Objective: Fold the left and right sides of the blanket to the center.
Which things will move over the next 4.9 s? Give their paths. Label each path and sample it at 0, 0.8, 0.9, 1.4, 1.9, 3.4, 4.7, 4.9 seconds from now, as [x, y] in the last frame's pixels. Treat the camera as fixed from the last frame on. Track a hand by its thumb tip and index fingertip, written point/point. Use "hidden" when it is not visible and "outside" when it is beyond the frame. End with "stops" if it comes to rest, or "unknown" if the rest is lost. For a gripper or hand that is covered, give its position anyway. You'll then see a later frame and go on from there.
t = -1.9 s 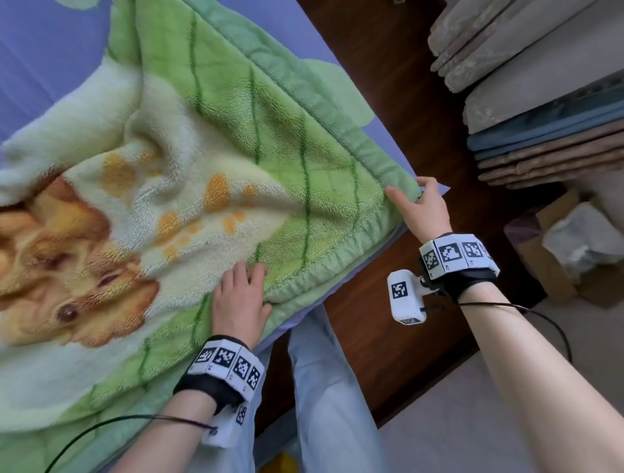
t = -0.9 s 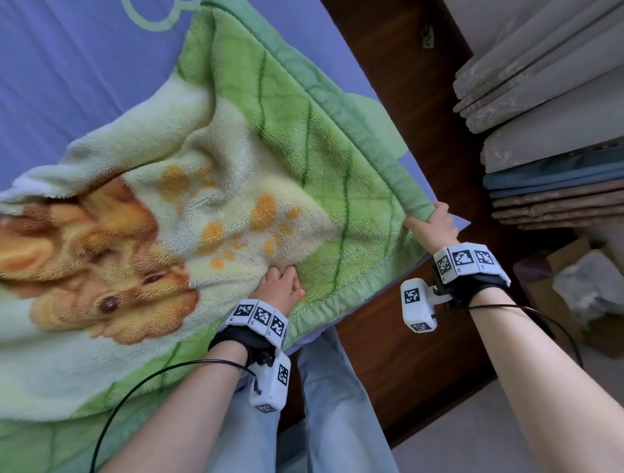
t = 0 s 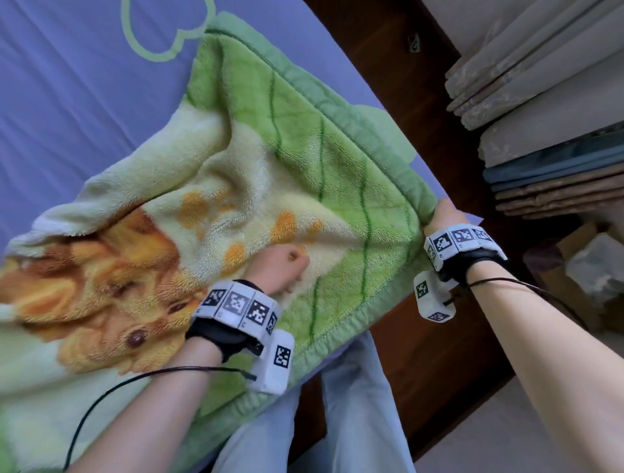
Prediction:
green puppy-print blanket: [210, 258] [236, 266] [236, 265] [241, 247] [229, 243] [235, 240] [217, 264] [222, 252]
left hand: [307, 256]/[306, 267] [257, 47]/[205, 52] [252, 51]/[215, 57] [272, 18]/[247, 0] [264, 43]/[240, 30] [316, 125]/[307, 79] [102, 302]/[70, 285] [60, 386]/[24, 378]
right hand: [432, 225]/[441, 215] [438, 221]/[439, 211] [436, 222]/[438, 211] [433, 229]/[437, 216] [421, 225]/[434, 216] [434, 217]/[443, 226] [361, 216]/[360, 196] [285, 234]/[283, 221]

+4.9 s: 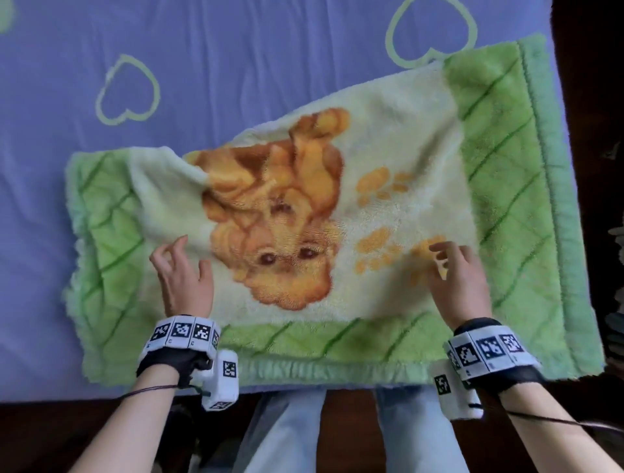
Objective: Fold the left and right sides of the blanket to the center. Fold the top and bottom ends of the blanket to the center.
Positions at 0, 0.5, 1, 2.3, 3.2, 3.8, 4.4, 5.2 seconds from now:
green puppy-print blanket: [331, 234] [331, 234] [323, 228] [316, 224] [302, 236] [292, 243] [299, 257] [303, 243]
left hand: [202, 262]/[185, 240] [153, 359]/[127, 354] [137, 362]/[107, 366] [92, 368]/[94, 374] [108, 355]/[96, 355] [111, 354]/[102, 353] stops
right hand: [430, 262]/[433, 250] [303, 308]/[310, 307] [288, 338]/[296, 328] [202, 316]/[223, 319] [91, 185]/[91, 160] [71, 204]/[85, 178] [93, 244]/[52, 232] [102, 211]/[71, 222]

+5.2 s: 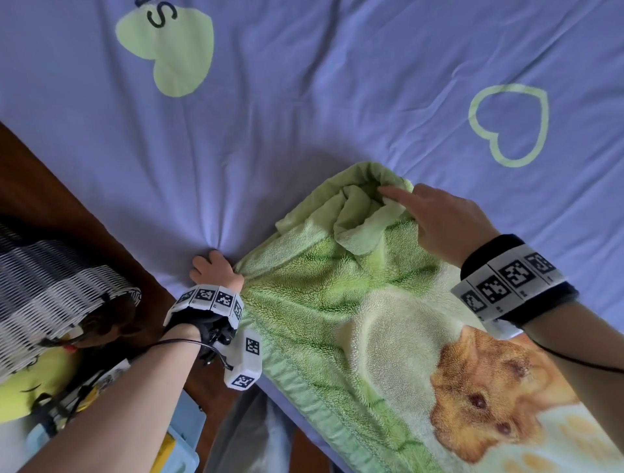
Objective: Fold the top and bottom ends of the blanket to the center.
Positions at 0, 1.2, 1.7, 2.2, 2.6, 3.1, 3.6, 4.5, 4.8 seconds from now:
green puppy-print blanket: [419, 336] [441, 307] [444, 288] [441, 307] [446, 297] [445, 287] [439, 305] [442, 312] [436, 328]
left hand: [229, 279]/[214, 263] [228, 279]/[213, 262] [226, 280]/[212, 262] [235, 280]/[231, 274] [233, 286]/[222, 278] [231, 285]/[220, 279] [230, 279]/[215, 278] [213, 276]/[197, 280] [221, 285]/[212, 263]
right hand: [424, 219]/[382, 185] [500, 124]/[498, 121] [470, 93]/[499, 77] [426, 178]/[418, 140] [495, 119]/[495, 98] [460, 73]/[467, 32] [484, 185]/[509, 191] [598, 254]/[600, 263] [603, 284]/[622, 273]

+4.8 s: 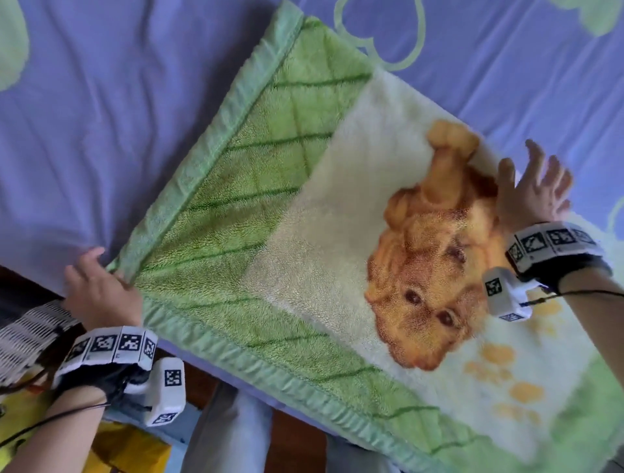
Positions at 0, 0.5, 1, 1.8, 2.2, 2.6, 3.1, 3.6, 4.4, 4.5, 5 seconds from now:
green puppy-print blanket: [390, 258] [390, 258] [390, 258] [422, 296] [422, 285] [422, 288] [415, 280] [415, 275] [381, 259] [377, 255] [352, 237]
left hand: [111, 277]/[96, 258] [353, 324]/[349, 283] [423, 302]/[437, 259] [517, 213]/[532, 196] [547, 191]/[547, 185] [539, 327]/[559, 293] [491, 389]/[506, 349] [496, 394]/[515, 352] [473, 390]/[469, 364] [463, 388]/[456, 360] [421, 396]/[388, 361]
right hand: [506, 161]/[525, 145] [563, 248]/[557, 232] outside outside outside outside [611, 462]/outside outside [530, 409]/[550, 373] [511, 407]/[536, 365] [465, 357]/[453, 348]

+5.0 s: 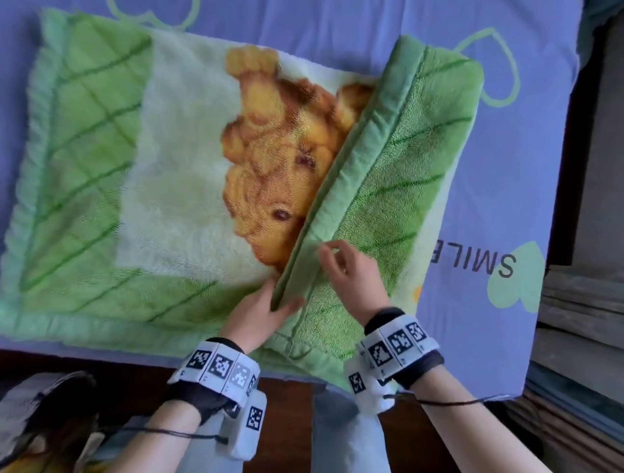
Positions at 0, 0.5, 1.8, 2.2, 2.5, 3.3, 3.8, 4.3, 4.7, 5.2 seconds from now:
green puppy-print blanket: [249, 200] [245, 198] [184, 224] [179, 200] [181, 195] [117, 187] [120, 189] [147, 189] [131, 181] [161, 179]
left hand: [305, 300]/[286, 287] [290, 289]/[283, 293] [94, 318]/[112, 303] [105, 305]/[124, 295] [117, 292]/[113, 293] [43, 291]/[41, 309] [3, 281]/[12, 297] outside [32, 187]/[7, 143] [67, 164]/[39, 138]
right hand: [320, 246]/[319, 246] [325, 179]/[367, 178] [137, 164]/[182, 169] [71, 117]/[148, 135] [86, 121]/[155, 114] [63, 65]/[78, 66] [1, 83]/[46, 85] [134, 127]/[153, 98] [240, 87]/[245, 68] [299, 69]/[319, 48]

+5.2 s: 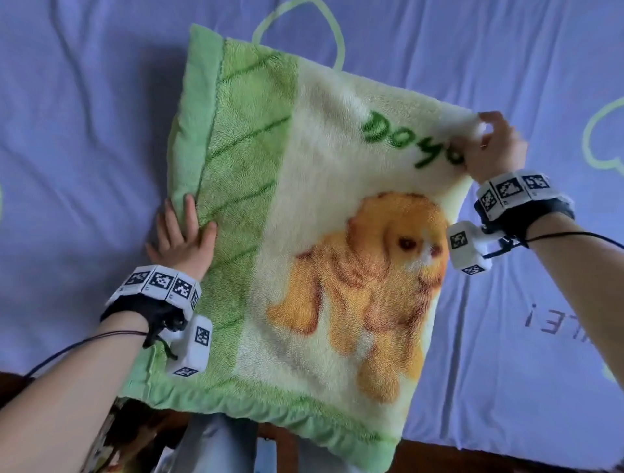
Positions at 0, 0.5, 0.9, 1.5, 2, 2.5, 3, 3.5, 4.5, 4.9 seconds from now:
green puppy-print blanket: [307, 244] [308, 242] [295, 248] [299, 263] [300, 260] [305, 257] [299, 262] [284, 289] [311, 203] [323, 141]
left hand: [211, 222]/[185, 193] [210, 222]/[184, 194] [209, 229]/[183, 195] [170, 341]/[141, 347] [167, 353]/[143, 366] [145, 367]/[143, 378] [136, 362]/[138, 370] [93, 321]/[110, 331] [102, 84]/[111, 79] outside
right hand: [453, 138]/[475, 116] [440, 160]/[467, 154] [385, 338]/[407, 331] [384, 377]/[385, 382] [376, 409]/[385, 388] [376, 423]/[376, 436] [388, 433]/[390, 429] [452, 409]/[443, 412] [547, 214]/[528, 215] [485, 117]/[478, 105]

